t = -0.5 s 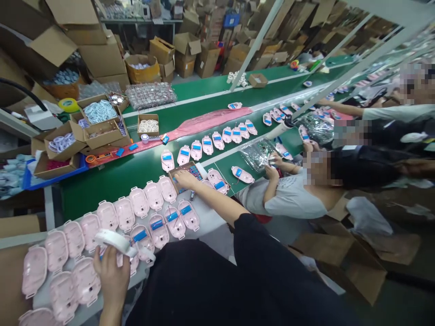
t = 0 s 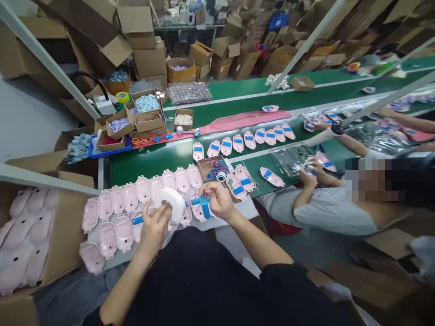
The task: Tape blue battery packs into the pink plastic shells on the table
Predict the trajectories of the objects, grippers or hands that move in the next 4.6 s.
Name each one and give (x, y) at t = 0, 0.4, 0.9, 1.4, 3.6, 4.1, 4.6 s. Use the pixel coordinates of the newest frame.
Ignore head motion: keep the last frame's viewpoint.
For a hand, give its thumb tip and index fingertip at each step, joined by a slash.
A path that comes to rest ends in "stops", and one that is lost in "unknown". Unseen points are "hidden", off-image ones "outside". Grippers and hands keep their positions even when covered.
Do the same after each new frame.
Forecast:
white tape roll: (168, 205) (166, 210) (160, 208) (91, 291) (161, 213) (159, 215) (155, 213)
blue battery pack: (205, 207) (186, 213) (181, 198) (130, 227) (121, 226) stops
left hand: (162, 218)/(172, 208) (153, 229)/(167, 215) (166, 220)/(172, 214) (103, 295)/(98, 287) (172, 224)/(167, 214) (168, 229)/(164, 217) (161, 226)/(160, 217)
right hand: (207, 189)/(203, 192) (183, 200)/(179, 199) (177, 190)/(182, 186) (128, 234)/(129, 224) (214, 175)/(212, 175) (211, 182)/(206, 177) (204, 172)/(200, 171)

